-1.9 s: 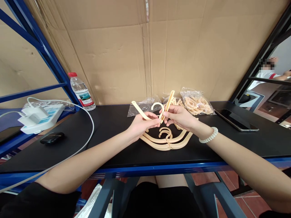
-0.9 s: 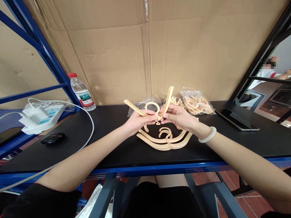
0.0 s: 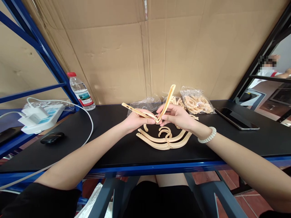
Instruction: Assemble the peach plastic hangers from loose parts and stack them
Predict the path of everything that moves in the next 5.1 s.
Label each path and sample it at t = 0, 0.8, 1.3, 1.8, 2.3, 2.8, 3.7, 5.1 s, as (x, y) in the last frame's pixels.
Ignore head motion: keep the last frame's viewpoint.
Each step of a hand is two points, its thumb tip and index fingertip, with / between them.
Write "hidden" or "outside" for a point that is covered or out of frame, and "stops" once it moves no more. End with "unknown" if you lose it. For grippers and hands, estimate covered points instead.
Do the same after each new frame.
peach plastic hanger: (157, 119) (158, 120) (158, 118) (159, 120) (159, 118) (158, 116) (156, 116) (166, 137)
left hand: (156, 123)/(157, 119) (157, 123)/(157, 120) (159, 120)/(158, 118) (159, 122)/(158, 119) (159, 119)/(157, 117) (157, 117)/(155, 115) (156, 116)/(155, 114) (144, 136)/(148, 131)
right hand: (160, 117)/(158, 113) (159, 118)/(157, 114) (160, 116)/(158, 112) (161, 118)/(158, 113) (160, 116)/(160, 114) (159, 116)/(161, 112) (157, 116)/(160, 113) (192, 134)/(183, 131)

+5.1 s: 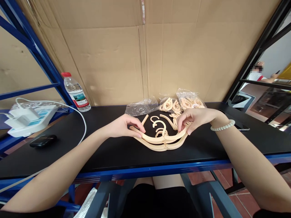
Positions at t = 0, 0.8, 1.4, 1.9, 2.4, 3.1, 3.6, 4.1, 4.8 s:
peach hanger hook: (155, 120) (155, 120) (155, 120) (153, 121) (162, 112) (158, 109) (158, 109) (159, 107) (156, 108)
peach hanger arm: (145, 120) (145, 120) (145, 120) (144, 122) (144, 121) (149, 130) (149, 125) (152, 118) (142, 119)
left hand: (141, 138)/(145, 133) (143, 140)/(148, 137) (143, 120)/(141, 117) (144, 125)/(142, 124) (143, 123)/(143, 124) (147, 123)/(153, 127) (144, 121)/(146, 125) (148, 120)/(149, 120) (159, 123)/(156, 119)
right hand: (189, 135)/(180, 132) (184, 140)/(176, 135) (171, 115)/(172, 117) (152, 126)/(158, 125) (163, 117)/(167, 119) (161, 112)/(163, 115) (161, 112)/(163, 113) (160, 116)/(163, 115) (156, 117)/(160, 118)

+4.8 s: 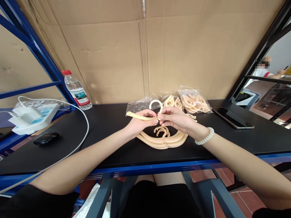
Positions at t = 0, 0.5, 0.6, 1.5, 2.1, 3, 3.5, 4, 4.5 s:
peach hanger hook: (156, 106) (164, 107) (164, 106) (164, 107) (163, 106) (164, 105) (155, 100) stops
peach hanger arm: (142, 117) (143, 116) (143, 114) (142, 114) (141, 112) (138, 112) (133, 113) (132, 113) (131, 113)
peach hanger arm: hidden hidden hidden hidden hidden (169, 118) (164, 112) (166, 109) (175, 104)
left hand: (160, 121)/(157, 117) (160, 122)/(157, 118) (160, 122)/(157, 118) (161, 122)/(157, 119) (160, 120)/(155, 118) (158, 116)/(155, 116) (156, 113)/(149, 116) (154, 111)/(144, 117) (156, 113)/(146, 117)
right hand: (157, 115)/(161, 116) (162, 118)/(163, 116) (163, 119)/(162, 116) (160, 118)/(163, 116) (160, 118)/(163, 116) (169, 123)/(178, 124) (165, 115)/(170, 118) (165, 107)/(164, 106) (177, 91)/(174, 101)

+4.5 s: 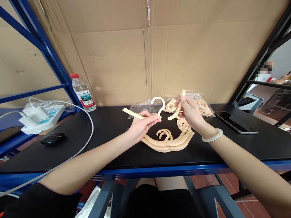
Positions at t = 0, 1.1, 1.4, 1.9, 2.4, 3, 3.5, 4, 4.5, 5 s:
peach hanger hook: (159, 104) (159, 104) (160, 105) (166, 107) (165, 105) (159, 110) (157, 113) (155, 116) (155, 118) (156, 110)
peach hanger arm: (179, 108) (172, 105) (174, 105) (173, 105) (176, 103) (168, 104) (175, 102) (173, 102) (168, 107) (169, 103)
left hand: (160, 116)/(150, 120) (160, 117)/(151, 120) (160, 117)/(151, 120) (161, 120)/(151, 120) (160, 117)/(150, 119) (163, 124)/(160, 119) (163, 121)/(162, 118) (161, 122)/(160, 119) (163, 125)/(160, 121) (162, 119)/(158, 118)
right hand: (180, 95)/(177, 105) (164, 117)/(163, 114) (165, 119)/(163, 115) (165, 120)/(164, 115) (164, 118)/(163, 113) (160, 117)/(161, 117) (164, 115)/(162, 112) (163, 117)/(162, 113) (162, 121)/(160, 118) (160, 120)/(162, 116)

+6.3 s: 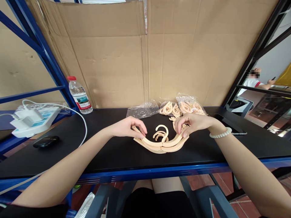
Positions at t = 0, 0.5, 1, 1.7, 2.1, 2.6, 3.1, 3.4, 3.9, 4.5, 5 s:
peach hanger hook: (162, 131) (162, 135) (160, 134) (158, 122) (157, 120) (156, 118) (156, 117) (156, 118) (155, 115) stops
peach hanger arm: (145, 140) (150, 143) (153, 143) hidden hidden hidden hidden hidden hidden hidden hidden
peach hanger arm: (178, 139) (176, 139) (169, 142) hidden hidden hidden hidden hidden hidden hidden hidden
stack of peach hangers: (162, 149) (162, 148) (161, 146) (159, 128) (154, 123) (159, 122) (161, 122) (159, 123) (157, 122) (155, 120) (155, 120)
left hand: (145, 138)/(147, 134) (156, 157)/(153, 141) (157, 156)/(158, 145) (150, 134)/(153, 131) (146, 126)/(152, 124) (150, 126)/(156, 124) (151, 127)/(156, 124) (151, 126)/(155, 126) (153, 125)/(148, 125) (141, 122)/(142, 122) (132, 110)/(131, 105)
right hand: (183, 138)/(180, 135) (180, 152)/(173, 141) (172, 155)/(175, 147) (167, 130)/(169, 132) (162, 124)/(159, 123) (174, 133)/(168, 131) (177, 121)/(175, 122) (165, 126)/(161, 118) (163, 118)/(165, 120) (166, 134)/(166, 138) (165, 135)/(166, 139)

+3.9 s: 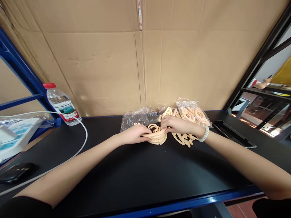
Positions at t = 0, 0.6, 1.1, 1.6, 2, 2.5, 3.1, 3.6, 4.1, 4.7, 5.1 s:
peach hanger hook: (154, 128) (152, 128) (152, 128) (152, 128) (152, 128) (152, 128) (152, 129) (159, 131) (163, 138) (147, 142) (147, 137)
peach hanger arm: hidden hidden hidden hidden hidden hidden hidden (150, 137) (147, 134) (137, 146) (133, 145)
empty clear plastic bag: (139, 119) (139, 119) (138, 119) (137, 113) (142, 115) (142, 118) stops
left hand: (153, 141)/(146, 141) (139, 139)/(140, 139) (127, 120)/(127, 113) (122, 110)/(124, 109) (129, 112)/(130, 111) (144, 136)/(145, 131) (150, 135)/(150, 136) (152, 145)/(156, 143) (153, 148)/(142, 123) (160, 157)/(145, 158) (157, 153)/(148, 153)
right hand: (163, 131)/(166, 134) (169, 154)/(169, 159) (167, 155)/(168, 160) (168, 155)/(168, 160) (168, 155)/(168, 159) (169, 157)/(169, 161) (167, 156)/(167, 160) (173, 132)/(170, 139) (171, 135)/(171, 143) (170, 139)/(171, 142) (170, 143)/(172, 144)

